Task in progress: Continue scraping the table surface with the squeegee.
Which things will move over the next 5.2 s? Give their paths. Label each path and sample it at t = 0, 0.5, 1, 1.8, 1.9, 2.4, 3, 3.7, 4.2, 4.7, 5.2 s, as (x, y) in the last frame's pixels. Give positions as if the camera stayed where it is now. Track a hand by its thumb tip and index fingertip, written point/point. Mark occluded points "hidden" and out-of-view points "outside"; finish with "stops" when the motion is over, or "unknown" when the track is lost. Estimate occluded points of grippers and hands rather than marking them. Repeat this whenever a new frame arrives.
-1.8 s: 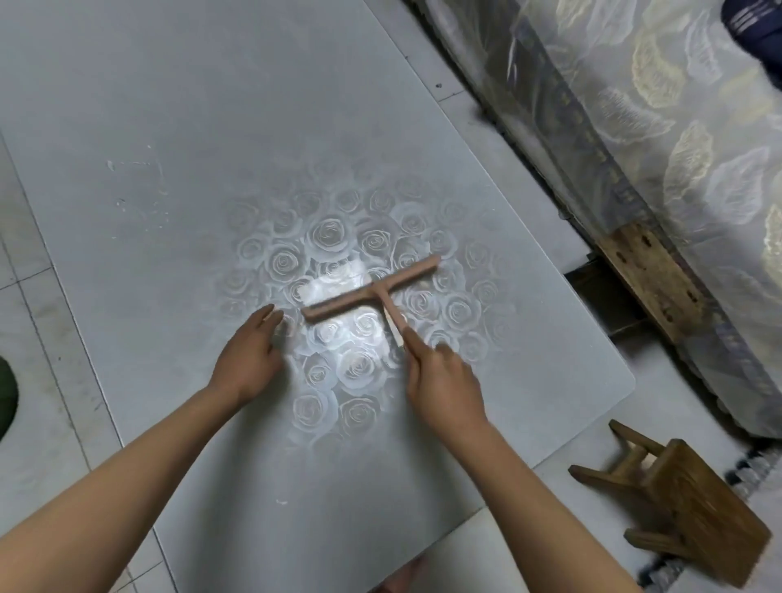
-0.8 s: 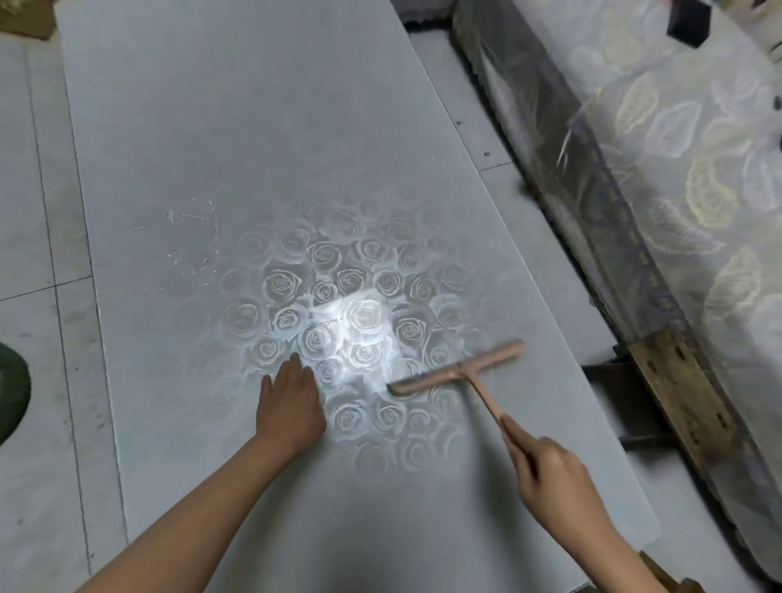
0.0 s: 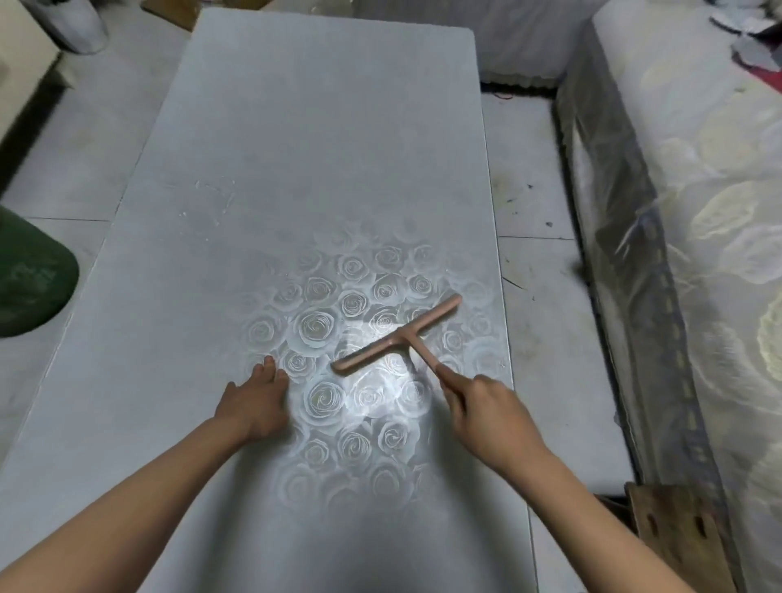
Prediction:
pink squeegee: (407, 335) (322, 298) (254, 283) (174, 233) (219, 244) (467, 338) (455, 265) (330, 224) (280, 200) (240, 187) (437, 181)
left hand: (288, 406)/(284, 365) (257, 365)/(273, 347) (158, 369)/(140, 340) (143, 375)/(133, 343) (147, 369)/(135, 335) (285, 363)/(272, 330) (327, 356)/(294, 340) (313, 360)/(292, 337) (281, 323)/(285, 332) (246, 289)/(249, 310) (329, 265)/(325, 271)
right hand: (453, 384)/(435, 350) (367, 333)/(339, 299) (290, 313)/(252, 272) (220, 262)/(213, 252) (264, 288)/(255, 273) (541, 379)/(517, 347) (503, 278)/(472, 266) (375, 239)/(351, 233) (320, 210)/(292, 203) (287, 200)/(251, 186) (526, 175)/(502, 173)

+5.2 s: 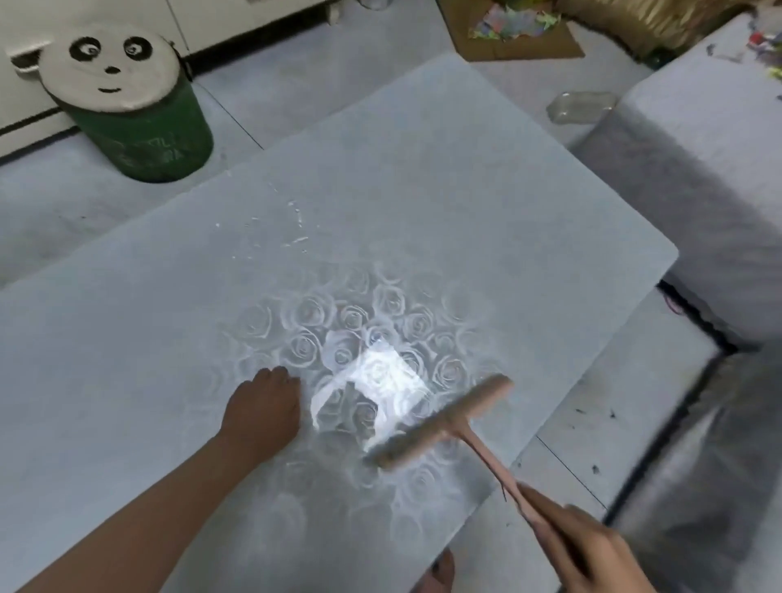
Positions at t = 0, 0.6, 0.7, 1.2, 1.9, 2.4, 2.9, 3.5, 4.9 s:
pink squeegee: (455, 423) (457, 342) (520, 375) (417, 296) (352, 252) (314, 227) (570, 343) (597, 283) (564, 244)
left hand: (297, 390)/(296, 384) (324, 418)/(315, 385) (326, 418)/(314, 386) (318, 407)/(320, 379) (243, 368)/(234, 339) (242, 331)/(233, 311) (377, 320)/(354, 305) (384, 333)/(362, 307) (448, 277)/(444, 261)
right hand: (537, 531)/(517, 497) (510, 391)/(489, 365) (576, 439)/(551, 403) (465, 333)/(445, 322) (395, 288)/(380, 273) (369, 275)/(351, 255) (656, 400)/(622, 370) (669, 321)/(660, 291) (606, 288)/(596, 255)

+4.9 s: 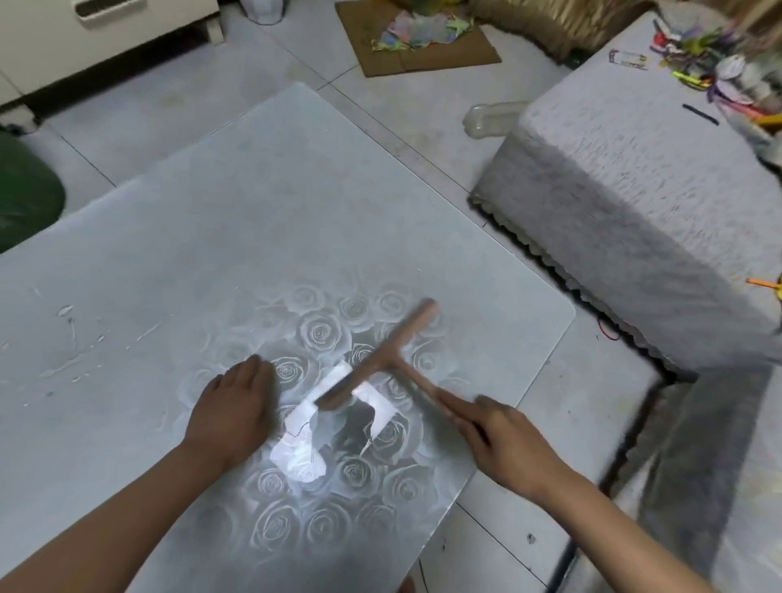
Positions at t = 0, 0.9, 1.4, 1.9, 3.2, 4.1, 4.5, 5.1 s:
pink squeegee: (389, 358) (252, 303) (101, 365) (75, 357) (486, 246) (397, 202) (205, 228) (261, 153)
left hand: (264, 400)/(268, 370) (108, 410)/(83, 365) outside outside (347, 345)/(312, 323) (246, 293)/(226, 289) (252, 321)/(190, 294) (276, 250)/(201, 229)
right hand: (448, 412)/(423, 377) (328, 314)/(283, 301) (179, 397)/(132, 365) (170, 404)/(139, 372) (559, 284)/(539, 247) (476, 192)/(441, 183) (295, 183)/(253, 185) (341, 120)/(307, 122)

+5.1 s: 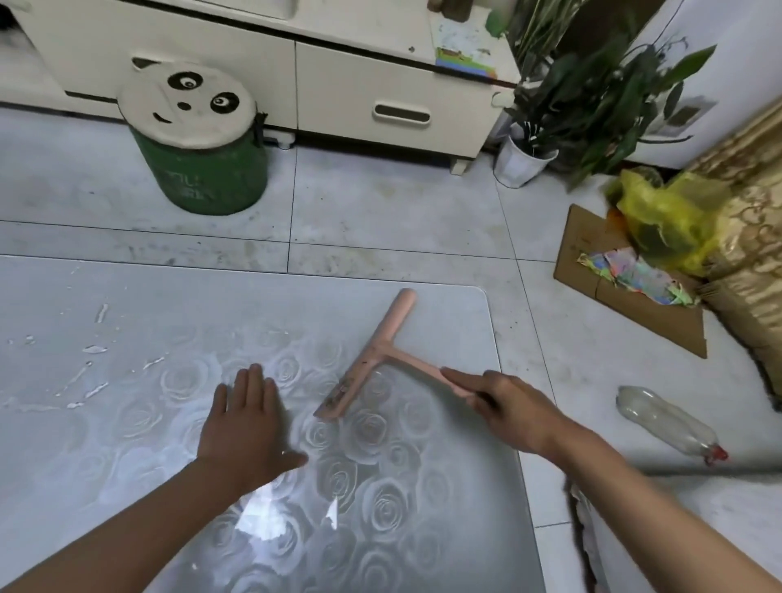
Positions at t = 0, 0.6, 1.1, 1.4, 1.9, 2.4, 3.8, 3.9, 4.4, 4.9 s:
pink squeegee: (380, 350) (315, 351) (216, 365) (287, 351) (109, 355) outside hidden hidden hidden hidden
left hand: (309, 448)/(268, 367) (319, 451)/(274, 366) (182, 473)/(103, 404) (77, 518)/outside (14, 555)/outside outside unknown
right hand: (484, 386)/(448, 360) (421, 330)/(376, 322) (319, 351)/(274, 342) (370, 327)/(325, 322) (218, 381)/(178, 349) unknown

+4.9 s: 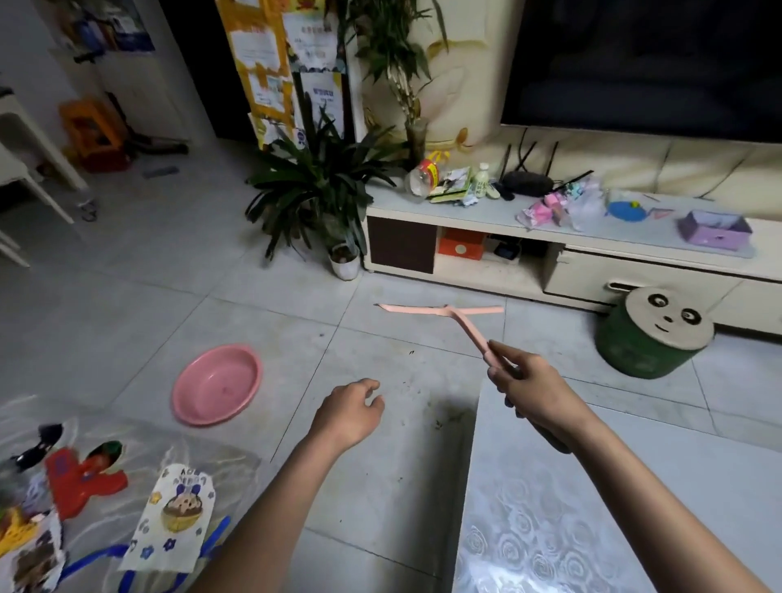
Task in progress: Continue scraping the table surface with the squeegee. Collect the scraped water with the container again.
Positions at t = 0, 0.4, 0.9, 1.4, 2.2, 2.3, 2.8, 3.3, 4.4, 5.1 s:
pink squeegee: (453, 313) (463, 249) (514, 206) (621, 156) (755, 144) (767, 150) outside outside outside (745, 468)
purple rectangular container: (715, 230) (715, 230) (715, 230) (715, 230) (715, 230) (715, 230) (711, 229) (694, 246) outside outside
left hand: (380, 396)/(378, 381) (408, 303)/(411, 298) (457, 227)/(460, 227) (553, 176)/(556, 179) (673, 168)/(677, 170) (682, 173)/(688, 171) (703, 207)/(690, 209) (684, 228)/(684, 234) (778, 257)/(781, 257) outside
right hand: (490, 364)/(484, 340) (479, 289)/(481, 278) (524, 232)/(531, 227) (617, 181)/(621, 178) (742, 162)/(745, 161) (757, 165)/(764, 165) outside outside outside (706, 455)/(712, 467)

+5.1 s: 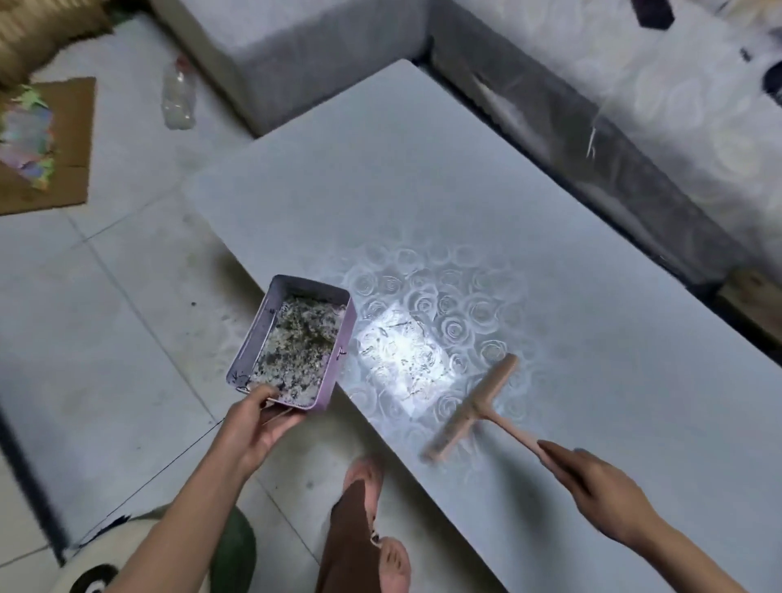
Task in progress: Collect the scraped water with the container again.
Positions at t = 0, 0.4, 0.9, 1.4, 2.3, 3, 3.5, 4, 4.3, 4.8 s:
pink squeegee: (479, 407) (414, 357) (413, 344) (411, 334) (392, 321) (353, 295) (331, 271) (287, 274) (267, 292) (359, 290)
purple rectangular container: (295, 344) (310, 316) (262, 357) (267, 402) (299, 387) (291, 376) (278, 359) stops
left hand: (281, 390)/(285, 389) (303, 351)/(308, 350) (274, 393)/(279, 389) (293, 428)/(291, 426) (330, 411)/(318, 403) (321, 399)/(309, 394) (307, 379)/(296, 376) (302, 372)/(292, 368) (302, 372)/(291, 367) (307, 379)/(296, 376)
right hand: (554, 458)/(537, 437) (488, 385)/(464, 362) (487, 347)/(460, 333) (477, 320)/(451, 311) (454, 295)/(427, 294) (402, 264)/(377, 266) (374, 225)/(353, 229) (343, 233)/(316, 238) (326, 259)/(300, 263) (418, 271)/(386, 269)

